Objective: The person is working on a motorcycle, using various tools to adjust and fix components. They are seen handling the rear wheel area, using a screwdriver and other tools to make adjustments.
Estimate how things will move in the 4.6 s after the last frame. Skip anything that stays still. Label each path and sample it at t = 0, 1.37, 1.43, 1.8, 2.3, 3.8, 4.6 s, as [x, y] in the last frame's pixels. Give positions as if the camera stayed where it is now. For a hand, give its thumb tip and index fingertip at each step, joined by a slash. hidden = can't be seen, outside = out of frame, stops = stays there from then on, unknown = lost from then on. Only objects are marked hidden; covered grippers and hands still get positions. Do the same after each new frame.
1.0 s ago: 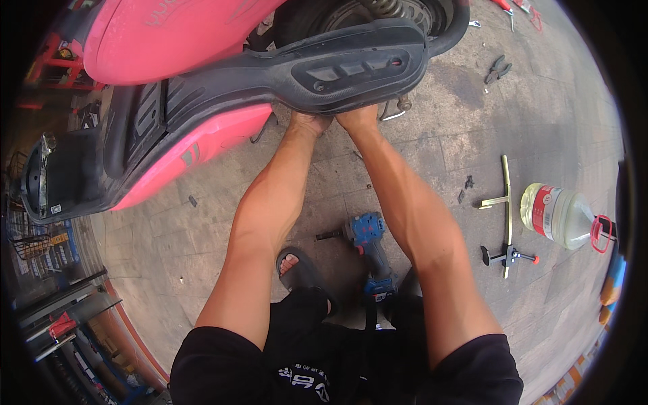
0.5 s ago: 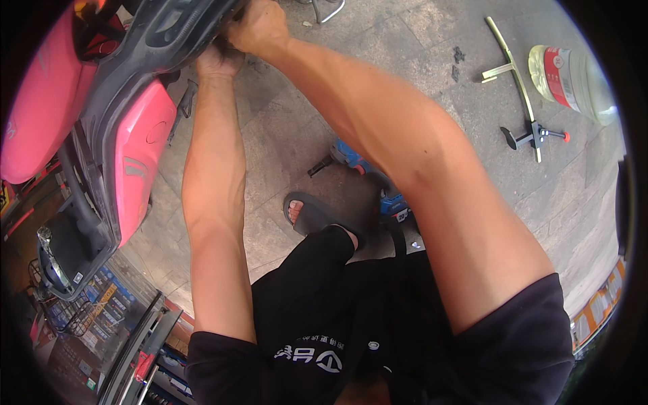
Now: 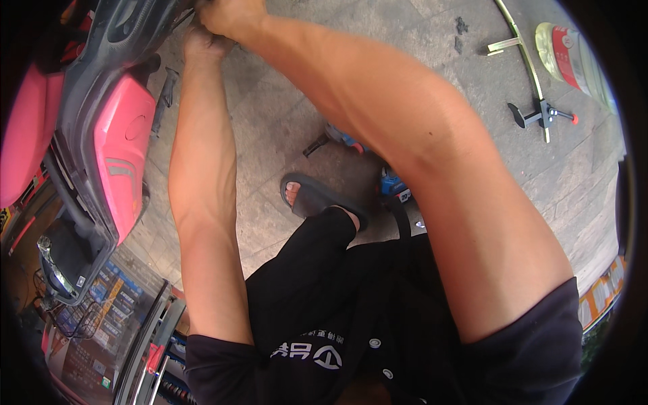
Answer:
left hand: [203, 5]/outside [199, 5]/outside [200, 4]/outside outside [224, 44]/[234, 40] [538, 335]/[523, 299] unknown
right hand: [201, 2]/outside [240, 8]/[253, 5] [273, 24]/[281, 21] [336, 61]/[346, 54] [393, 65]/[398, 68] unknown

